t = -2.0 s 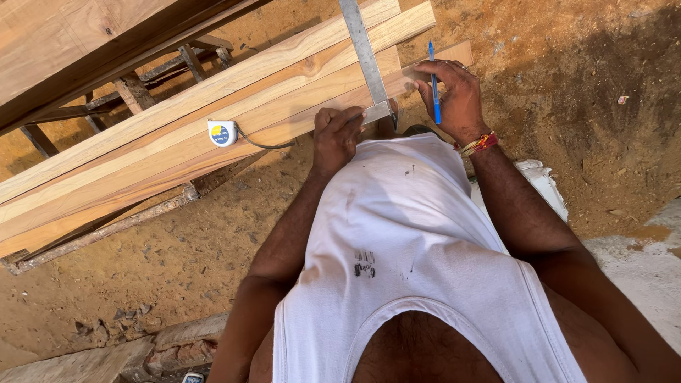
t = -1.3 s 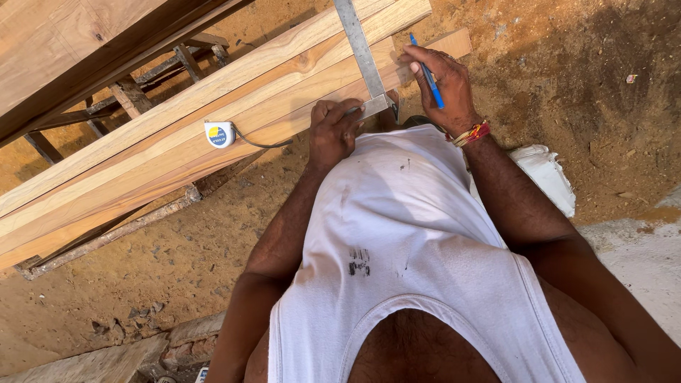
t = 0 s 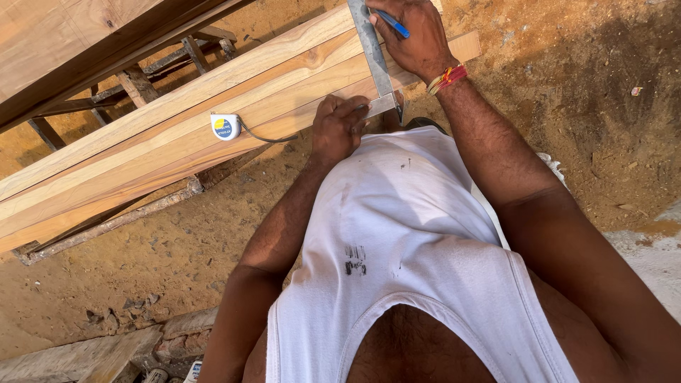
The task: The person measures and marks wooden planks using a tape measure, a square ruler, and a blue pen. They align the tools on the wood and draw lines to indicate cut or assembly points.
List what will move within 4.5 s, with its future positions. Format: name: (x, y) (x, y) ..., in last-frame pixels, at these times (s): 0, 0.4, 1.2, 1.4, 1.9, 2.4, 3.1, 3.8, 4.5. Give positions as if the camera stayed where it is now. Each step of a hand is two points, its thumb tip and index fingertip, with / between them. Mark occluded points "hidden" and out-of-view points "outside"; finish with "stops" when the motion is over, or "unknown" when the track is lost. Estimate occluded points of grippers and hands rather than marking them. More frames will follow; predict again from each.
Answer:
steel try square: (372, 51) (373, 50) (371, 48) (373, 49) (374, 53) (344, 61) (136, 95) (145, 121) (145, 121)
blue and white tape measure: (225, 127) (225, 127) (225, 127) (225, 127) (225, 127) (225, 127) (225, 127) (235, 127) (297, 134)
blue pen: (389, 21) (415, 117) (402, 55) (398, 37) (430, 127) (438, 113) (450, 104) (421, 107) (432, 97)
left hand: (365, 124)/(368, 109) (366, 120)/(369, 106) (362, 125)/(370, 110) (363, 124)/(371, 110) (364, 125)/(371, 110) (336, 130)/(346, 118) (206, 136)/(186, 122) (246, 121)/(222, 109) (324, 132)/(320, 87)
right hand: (371, 19)/(370, 8) (401, 113)/(397, 100) outside (381, 33)/(377, 22) (409, 124)/(411, 122) (414, 106)/(412, 96) (436, 95)/(427, 86) (402, 103)/(395, 93) (401, 93)/(397, 93)

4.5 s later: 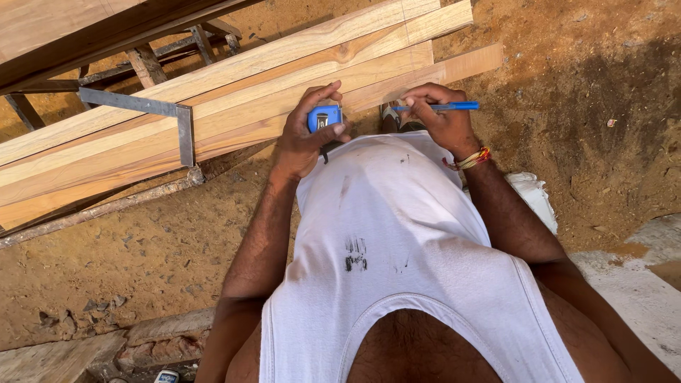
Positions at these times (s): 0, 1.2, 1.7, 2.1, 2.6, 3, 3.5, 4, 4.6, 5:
blue and white tape measure: (325, 119) (309, 122) (360, 114) (308, 120) (291, 125) (295, 119) (296, 116) (296, 115) (252, 132) (250, 135)
blue pen: (438, 106) (461, 92) (407, 110) (501, 64) (546, 62) (550, 60) (550, 56) (552, 55) (478, 72) (450, 78)
left hand: (338, 128)/(336, 85) (327, 122)/(325, 95) (390, 144)/(369, 61) (319, 121)/(323, 103) (307, 116)/(308, 112) (306, 112)/(307, 111) (309, 110)/(310, 108) (307, 112)/(308, 109) (269, 128)/(268, 124) (269, 129)/(267, 127)
right hand: (410, 101)/(405, 101) (432, 90)/(429, 87) (383, 123)/(379, 102) (460, 61)/(473, 53) (514, 48)/(525, 38) (515, 48)/(527, 36) (515, 39)/(529, 29) (517, 41)/(532, 29) (456, 63)/(454, 60) (429, 73)/(425, 65)

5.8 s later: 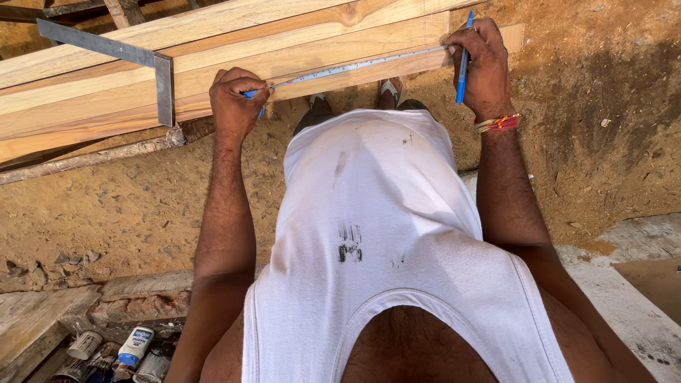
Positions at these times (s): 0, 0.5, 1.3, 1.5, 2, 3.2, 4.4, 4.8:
right hand: (454, 43)/(447, 41) (451, 42)/(447, 37) (456, 40)/(451, 36) (459, 40)/(451, 33) (459, 39)/(451, 35) (462, 44)/(459, 36) (456, 41)/(460, 30) (455, 43)/(464, 38)

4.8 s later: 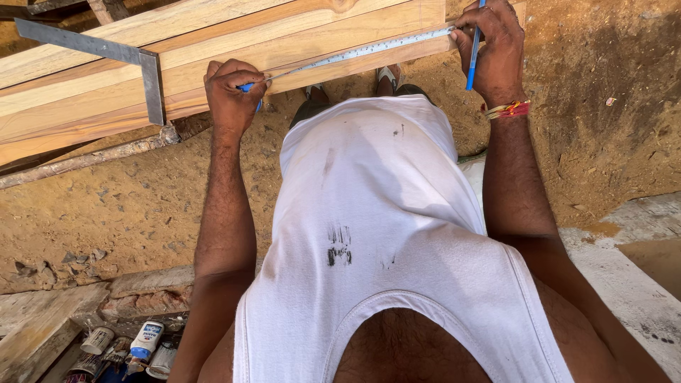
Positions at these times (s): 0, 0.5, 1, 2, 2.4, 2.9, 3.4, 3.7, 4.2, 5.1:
blue pen: (476, 44) (475, 46) (467, 55) (347, 86) (346, 84) (349, 82) (359, 84) (356, 85) (355, 84) (396, 78)
right hand: (453, 31)/(462, 26) (454, 32)/(461, 23) (426, 41)/(420, 29) (319, 85)/(315, 76) (319, 84)/(315, 75) (320, 84)/(318, 78) (329, 80)/(327, 75) (329, 81)/(326, 76) (328, 81)/(325, 75) (365, 70)/(364, 68)

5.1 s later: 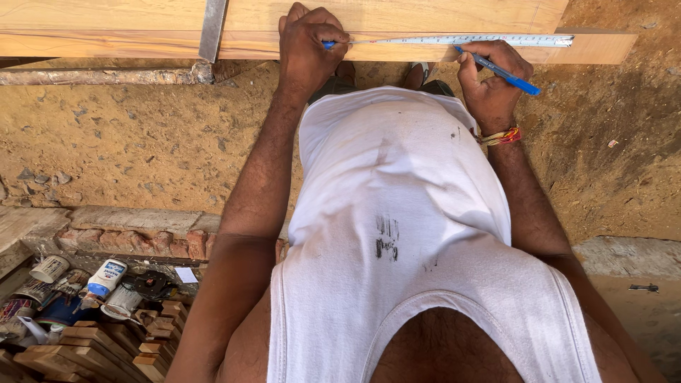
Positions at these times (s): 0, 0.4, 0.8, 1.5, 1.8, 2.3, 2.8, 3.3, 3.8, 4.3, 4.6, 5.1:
blue pen: (497, 70) (494, 69) (494, 69) (487, 72) (488, 71) (487, 71) (531, 81) (584, 81) (577, 81) (573, 82) (552, 80) (544, 79)
right hand: (464, 52)/(465, 49) (464, 52)/(464, 48) (465, 55)/(463, 48) (457, 56)/(456, 49) (459, 57)/(456, 50) (460, 58)/(457, 51) (496, 62)/(495, 61) (548, 61)/(547, 60) (540, 64)/(541, 63) (539, 64)/(540, 62) (521, 62)/(521, 58) (516, 61)/(516, 58)

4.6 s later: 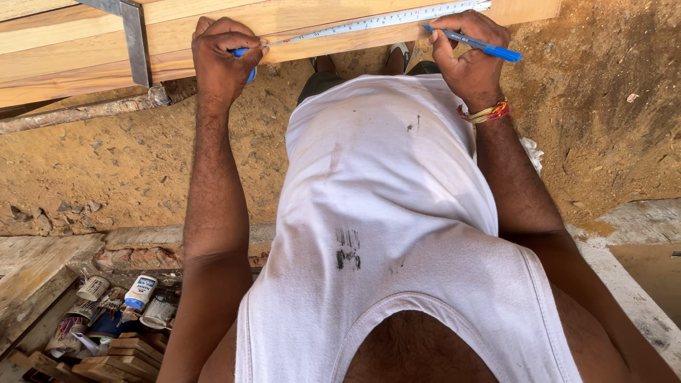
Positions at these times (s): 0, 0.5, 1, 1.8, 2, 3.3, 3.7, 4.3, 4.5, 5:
blue pen: (473, 44) (465, 44) (463, 44) (492, 36) (523, 33) (489, 17) (499, 23) (498, 22) (497, 16) (469, 9)
right hand: (438, 30)/(435, 26) (433, 29)/(430, 27) (434, 30)/(429, 25) (456, 16)/(453, 12) outside (469, 6)/outside (470, 11)/(467, 2) (472, 9)/(467, 1) (466, 8)/outside (434, 1)/outside

